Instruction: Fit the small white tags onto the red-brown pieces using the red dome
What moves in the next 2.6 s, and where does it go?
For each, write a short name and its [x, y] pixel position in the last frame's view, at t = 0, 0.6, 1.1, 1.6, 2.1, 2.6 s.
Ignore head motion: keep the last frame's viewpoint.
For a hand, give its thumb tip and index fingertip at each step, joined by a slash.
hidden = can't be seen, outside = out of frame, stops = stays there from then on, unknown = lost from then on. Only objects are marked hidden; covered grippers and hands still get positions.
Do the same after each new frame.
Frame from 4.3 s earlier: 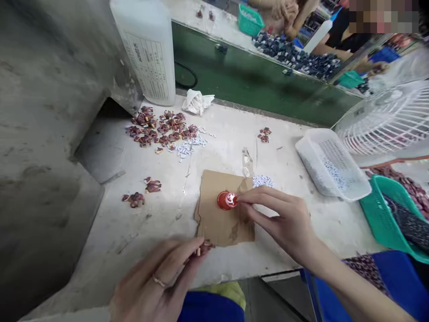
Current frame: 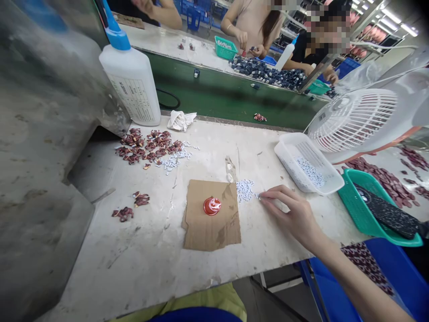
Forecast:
red-brown piece: hidden hidden [174, 262] [176, 256] [188, 250] [198, 248]
small white tag: [259, 197] [258, 204] [233, 207] [219, 205] [220, 216] [206, 248]
right hand: [267, 201]/[261, 198] [272, 212]/[260, 207] [240, 207]/[236, 207] [228, 207]/[221, 208] [227, 221]/[220, 221] [214, 254]/[206, 250]

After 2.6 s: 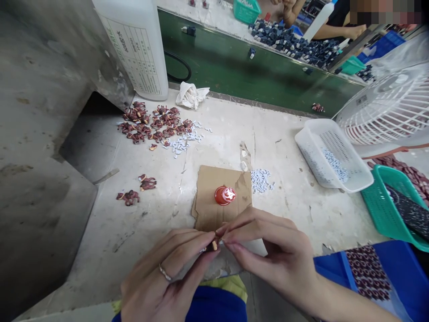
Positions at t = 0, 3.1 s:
red-brown piece: [214, 244] [263, 124]
left hand: [203, 248]/[215, 243] [166, 267]/[165, 261]
right hand: [229, 249]/[223, 247] [246, 197]/[238, 197]

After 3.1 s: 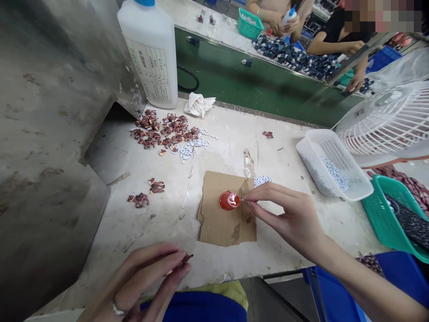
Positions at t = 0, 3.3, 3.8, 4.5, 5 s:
red-brown piece: hidden hidden hidden [196, 245] [193, 255]
small white tag: hidden [274, 194] [275, 191] [248, 199] [240, 199]
right hand: [251, 203]/[244, 203] [282, 200]/[275, 197] [283, 198]/[275, 194] [254, 203]/[250, 203] [250, 202]/[241, 202]

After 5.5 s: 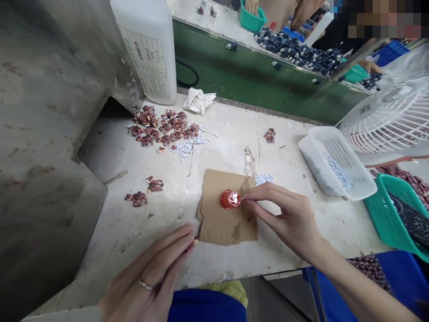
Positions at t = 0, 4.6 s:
left hand: [185, 248]/[195, 236] [191, 263]/[192, 251]

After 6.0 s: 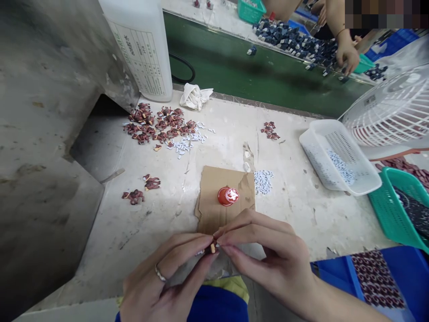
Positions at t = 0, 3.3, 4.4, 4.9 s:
small white tag: hidden hidden [272, 182] [267, 191]
right hand: [228, 252]/[217, 251] [292, 188]/[286, 177] [276, 185]/[271, 187] [274, 194]/[269, 194]

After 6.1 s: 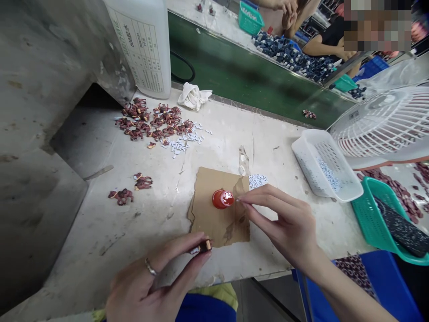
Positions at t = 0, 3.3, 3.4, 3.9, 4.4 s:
red-brown piece: [204, 245] [259, 130] stops
red-brown piece: hidden hidden [195, 254] [183, 249] [192, 243]
small white tag: hidden [259, 193] [248, 198] [233, 197] [234, 199]
right hand: [247, 208]/[238, 205] [263, 197]/[260, 197] [255, 201]/[251, 200] [243, 201]/[236, 200] [245, 202]/[238, 201]

